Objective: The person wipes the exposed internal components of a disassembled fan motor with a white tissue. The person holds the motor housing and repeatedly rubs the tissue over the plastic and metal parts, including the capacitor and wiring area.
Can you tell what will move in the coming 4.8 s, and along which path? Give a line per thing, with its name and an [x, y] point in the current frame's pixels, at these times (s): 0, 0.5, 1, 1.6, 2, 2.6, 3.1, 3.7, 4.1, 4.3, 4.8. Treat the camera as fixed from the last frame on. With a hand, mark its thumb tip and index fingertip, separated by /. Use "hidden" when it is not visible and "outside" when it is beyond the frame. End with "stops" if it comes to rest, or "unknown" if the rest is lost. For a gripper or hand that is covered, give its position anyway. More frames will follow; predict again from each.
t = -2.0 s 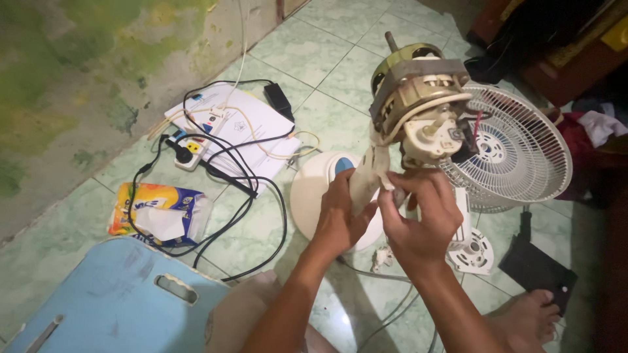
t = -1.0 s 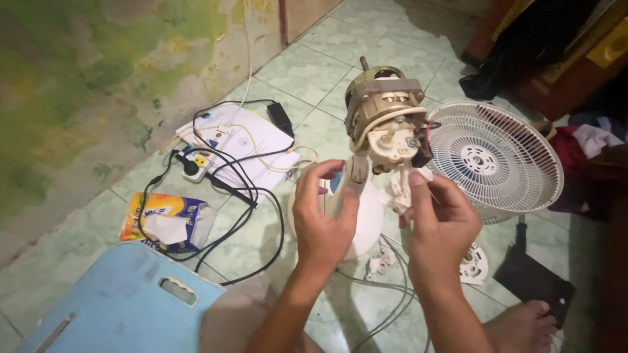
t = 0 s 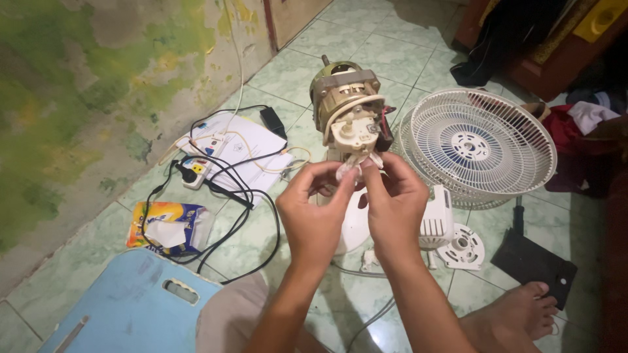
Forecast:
left hand: [353, 173]/[341, 166] [344, 166]/[340, 167] [350, 163]/[349, 168] [350, 173]/[351, 174] [345, 170]/[345, 168] [343, 173]/[344, 160] [347, 161]/[345, 160] [345, 162]/[345, 167] [345, 169]/[347, 173] [344, 166]/[347, 169] [342, 159]/[345, 167]

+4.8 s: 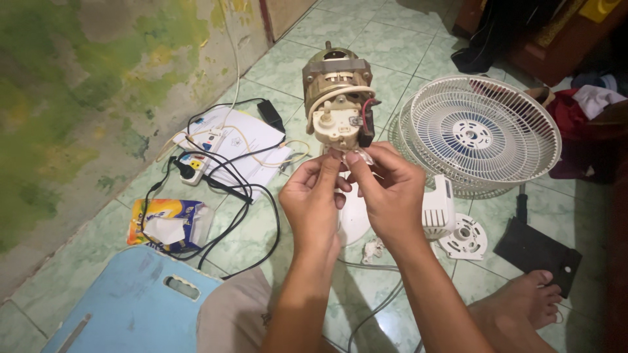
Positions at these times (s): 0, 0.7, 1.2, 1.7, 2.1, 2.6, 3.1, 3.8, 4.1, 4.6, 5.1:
crumpled white tissue: [351, 158] [349, 158] [345, 165] [350, 161] [356, 171] [349, 183] [362, 162] [346, 169] stops
left hand: [334, 155]/[337, 164] [329, 154]/[335, 163] [332, 161]/[337, 173] [336, 162]/[338, 159] [342, 169]/[343, 169] [340, 176]/[337, 168] [328, 165]/[322, 153] [335, 161]/[331, 152] [332, 160]/[330, 150] [337, 159]/[327, 147] [326, 170]/[308, 133]
right hand: [350, 158]/[347, 154] [350, 156]/[346, 155] [349, 166]/[344, 156] [348, 163]/[349, 152] [359, 170]/[357, 163] [362, 177]/[354, 180] [372, 152]/[372, 156] [352, 156]/[352, 153] [347, 162]/[350, 157] [354, 156]/[357, 151] [359, 153]/[359, 148]

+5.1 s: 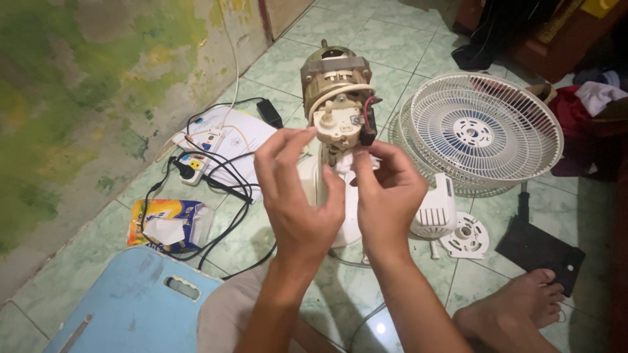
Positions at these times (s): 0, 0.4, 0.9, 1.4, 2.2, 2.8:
left hand: [327, 167]/[308, 130] [321, 165]/[323, 128] [325, 162]/[329, 128] [330, 152]/[326, 127] stops
right hand: [360, 150]/[360, 145] [357, 159]/[357, 146] [348, 158]/[355, 148] [352, 153]/[351, 146] [352, 142]/[352, 142] [352, 150]/[355, 148]

